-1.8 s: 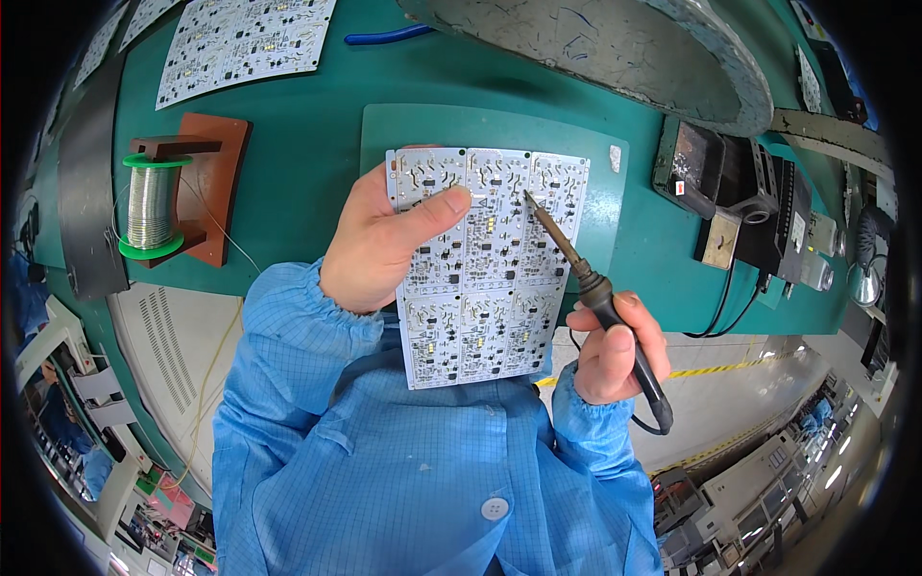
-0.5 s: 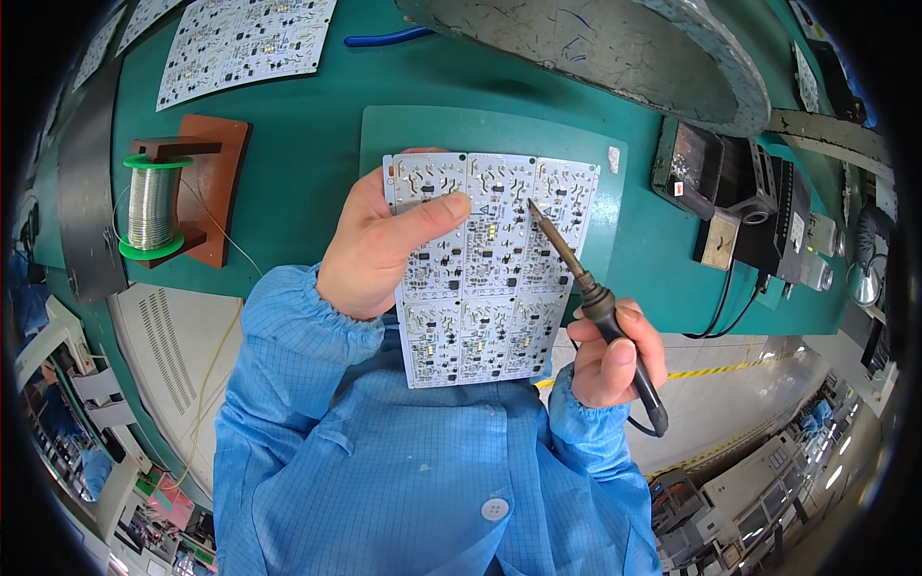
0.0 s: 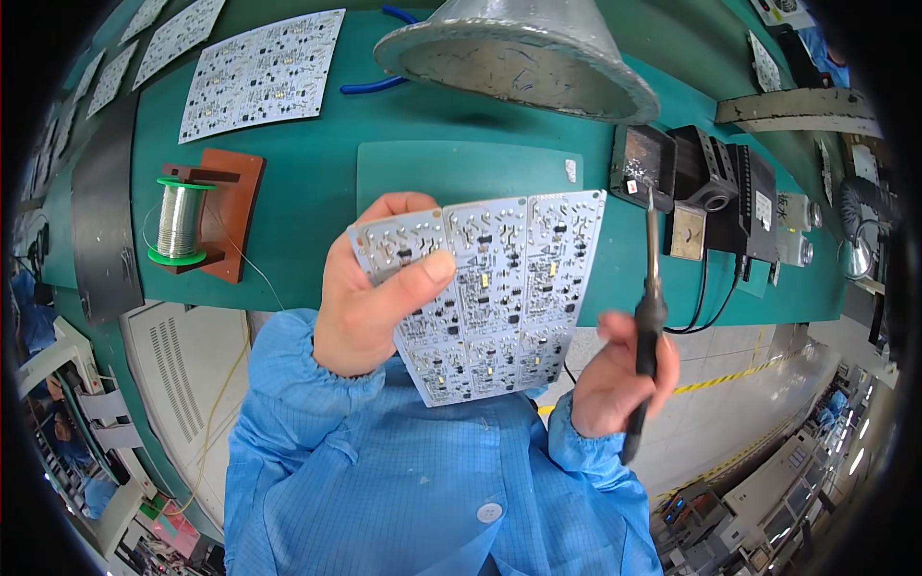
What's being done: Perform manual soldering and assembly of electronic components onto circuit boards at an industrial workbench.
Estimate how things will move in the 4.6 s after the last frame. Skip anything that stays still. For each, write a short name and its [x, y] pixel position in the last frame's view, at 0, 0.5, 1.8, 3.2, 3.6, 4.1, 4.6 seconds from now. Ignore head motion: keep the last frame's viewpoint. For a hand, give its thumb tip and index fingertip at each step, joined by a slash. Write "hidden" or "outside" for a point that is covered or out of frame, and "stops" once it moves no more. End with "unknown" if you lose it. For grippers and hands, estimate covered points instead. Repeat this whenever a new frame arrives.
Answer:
white circuit board panel: [483, 300] [494, 323] [518, 235] [503, 236] [505, 236] [498, 229] [497, 229]
soldering iron: [650, 317] [618, 313] [577, 276] [548, 265] [558, 263] [549, 260] [547, 259]
strand of solder wire: [252, 265] [252, 265] [252, 265] [301, 235] [305, 224] [310, 217] [310, 217]
left hand: [442, 259]/[440, 217] [454, 300]/[441, 242] [328, 337]/[318, 318] [413, 283]/[404, 279] [422, 256]/[413, 255] [433, 240]/[427, 243] [435, 240]/[428, 240]
right hand: [630, 397]/[658, 332] [551, 357]/[617, 322] [550, 318]/[560, 286] [553, 288]/[566, 269] [563, 290]/[576, 267] [557, 286]/[569, 260] [556, 281]/[567, 263]

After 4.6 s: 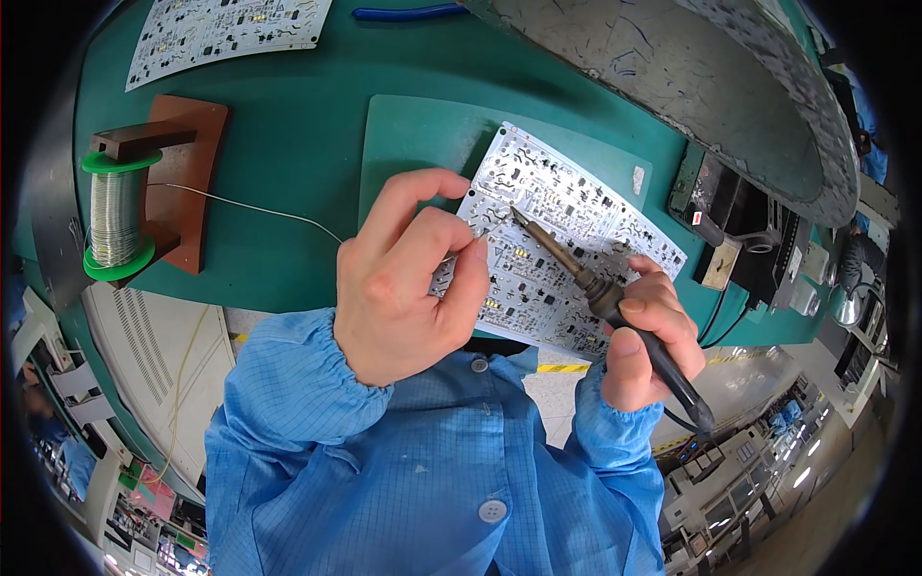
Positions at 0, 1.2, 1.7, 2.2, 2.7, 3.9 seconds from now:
soldering iron: [606, 300] [606, 294] [650, 302] [707, 296] [587, 331] [705, 285]
strand of solder wire: [297, 217] [297, 214] [293, 219] [295, 232] [290, 228] [259, 232]
left hand: [466, 243]/[461, 247] [475, 236]/[468, 237] [465, 252]/[458, 250] [467, 264]/[459, 263] [466, 258]/[458, 260] [396, 234]/[407, 221]
right hand: [614, 333]/[626, 308] [610, 328]/[625, 302] [661, 348]/[671, 305] [687, 335]/[711, 303] [588, 376]/[604, 341] [705, 308]/[724, 274]

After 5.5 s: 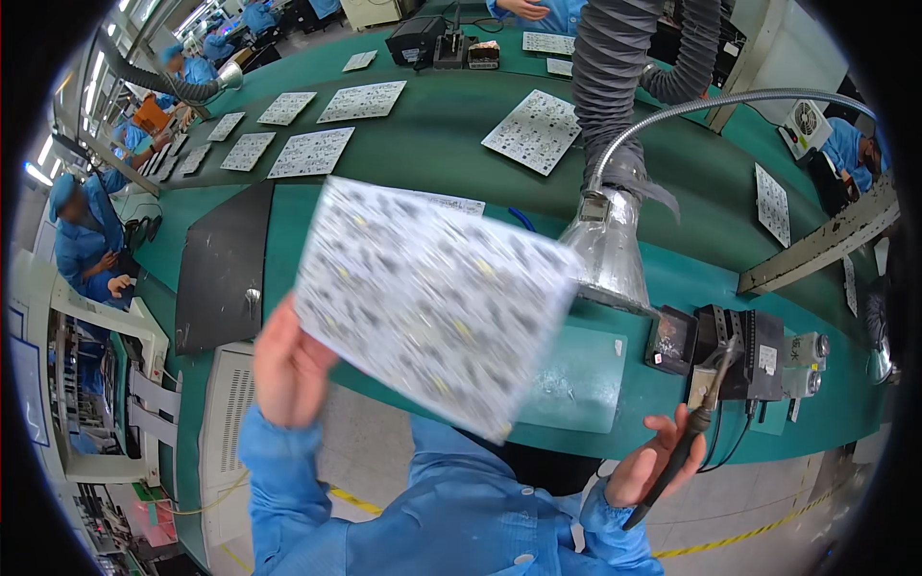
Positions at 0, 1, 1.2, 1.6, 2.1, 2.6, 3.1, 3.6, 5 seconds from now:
white circuit board panel: [429, 302] [416, 141] [416, 141] [416, 141] [416, 141] [416, 141] [416, 141] [416, 141] hidden
white circuit board panel: [449, 203] [449, 203] [449, 203] [402, 224] [397, 234] [506, 424] [602, 442] [612, 435] [592, 409]
soldering iron: [694, 425] [650, 405] [652, 404] [652, 402] [653, 402] [659, 436] [694, 460] [696, 462] [686, 423]
black flat sheet: [225, 268] [225, 268] [225, 268] [225, 268] [225, 268] [225, 268] [225, 268] [239, 279] [244, 274]
left hand: [288, 309]/[314, 280] [358, 141]/[347, 137] [389, 169]/[365, 161] [391, 210]/[377, 211] [359, 192]/[366, 187] [377, 394]/[386, 369] [299, 337]/[282, 321] [233, 333]/[235, 333] [493, 407]/[489, 408]
right hand: [645, 460]/[703, 429] [619, 428]/[653, 408] [622, 426]/[656, 406] [623, 424]/[655, 405] [624, 423]/[656, 404] [632, 477]/[672, 437] [680, 473]/[706, 441] [686, 471]/[712, 439] [661, 438]/[696, 413]

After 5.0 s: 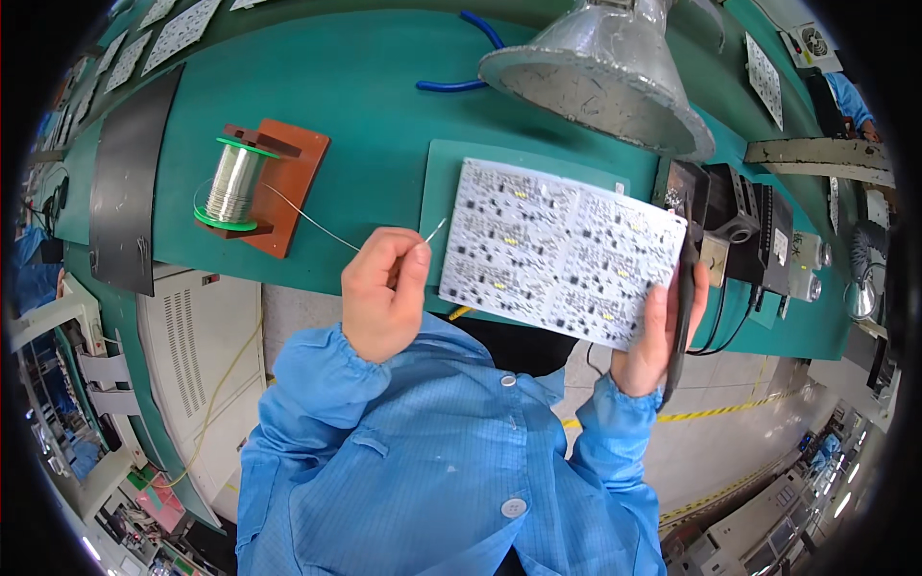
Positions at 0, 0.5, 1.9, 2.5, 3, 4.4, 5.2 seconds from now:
white circuit board panel: [562, 252] [537, 238] stops
soldering iron: [689, 274] [661, 294] [533, 324] [523, 318] [550, 311] [559, 266] [537, 223]
strand of solder wire: [331, 235] [344, 254] [310, 294] [310, 296] [308, 292] [315, 285] [309, 262]
left hand: [428, 254]/[424, 256] [432, 290]/[430, 290] [436, 295]/[426, 295] [435, 300]/[422, 300] [430, 277]/[420, 278] [438, 232]/[431, 234] [451, 196]/[447, 195]
right hand: [661, 290]/[698, 263] [619, 285]/[671, 273] [536, 351]/[550, 329] [521, 345]/[536, 324] [549, 343]/[562, 319] [562, 301]/[575, 270] [535, 246]/[546, 216]

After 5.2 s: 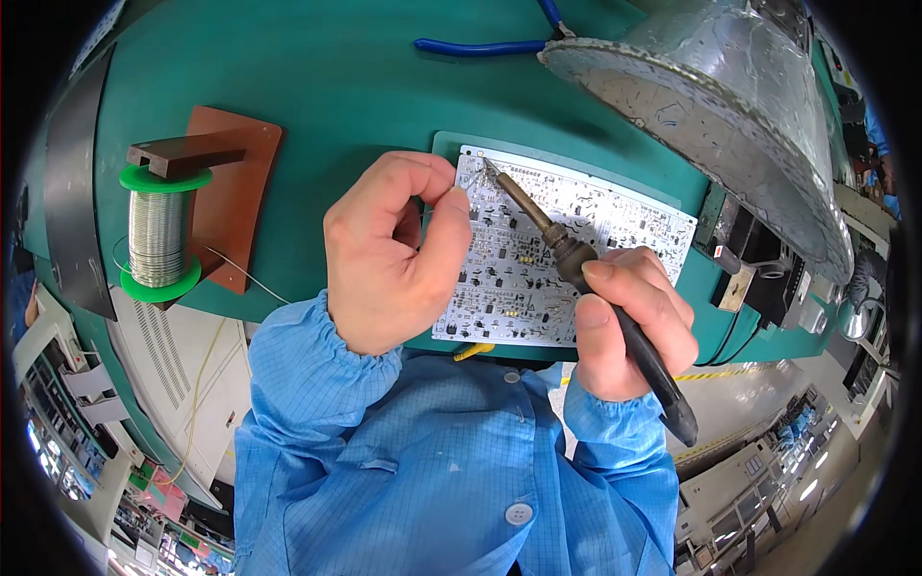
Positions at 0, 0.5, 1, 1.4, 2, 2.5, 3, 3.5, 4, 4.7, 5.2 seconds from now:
white circuit board panel: [562, 251] [572, 258] [581, 265] [576, 266] [561, 249] [545, 246] [547, 252] [557, 258] stops
soldering iron: [581, 268] [695, 332] [722, 309] [709, 316] [694, 323] [674, 324] [675, 320] [646, 388] [613, 389] [701, 360] [681, 362]
strand of solder wire: [267, 289] [268, 293] [310, 304] [325, 314] [298, 340] [318, 348] [351, 353] [355, 349] [347, 341] [349, 328] [366, 303]
left hand: [453, 199]/[446, 200] [437, 197]/[434, 189] [494, 218]/[497, 205] [496, 253]/[496, 246] [433, 296]/[427, 290] [462, 329]/[470, 325] [520, 352]/[535, 346] [521, 335]/[534, 334] [517, 332]/[531, 328] [529, 311]/[546, 309] [545, 290]/[565, 281]
right hand: [573, 297]/[597, 264] [692, 377]/[709, 334] [711, 320]/[727, 295] [693, 334]/[715, 310] [656, 332]/[701, 319] [630, 330]/[680, 315] [632, 333]/[679, 315] [641, 423]/[652, 390] [612, 424]/[622, 397] [685, 403]/[708, 365] [671, 393]/[683, 369]

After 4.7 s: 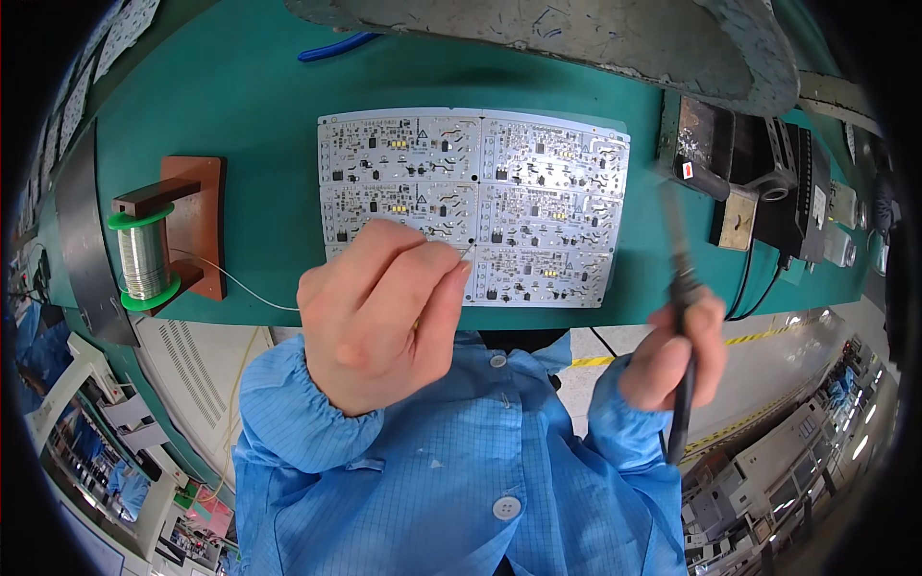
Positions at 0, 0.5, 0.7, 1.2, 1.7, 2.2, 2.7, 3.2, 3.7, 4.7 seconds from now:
soldering iron: [684, 300] [657, 305] [608, 314] [591, 295] [585, 296] [579, 295] [707, 240] [679, 294] [735, 263] [700, 225]
strand of solder wire: [259, 297] [277, 275] [280, 269] [279, 266] [279, 268] [273, 273] [257, 285] [375, 311] [328, 259] [286, 208]
left hand: [448, 265]/[452, 257] [468, 241]/[477, 226] [474, 233]/[484, 221] [476, 226]/[489, 210] [476, 223]/[489, 210] [460, 229]/[475, 212] [423, 223]/[434, 194] [556, 376]/[584, 360] [546, 273]/[565, 263] [549, 170]/[556, 167]
right hand: [672, 356]/[695, 305] [648, 345]/[662, 313] [598, 347]/[617, 328] [577, 333]/[601, 310] [573, 335]/[592, 315] [571, 318]/[582, 307] [692, 262]/[712, 226] [605, 358]/[697, 322] [723, 322]/[745, 268] [717, 235]/[710, 218]

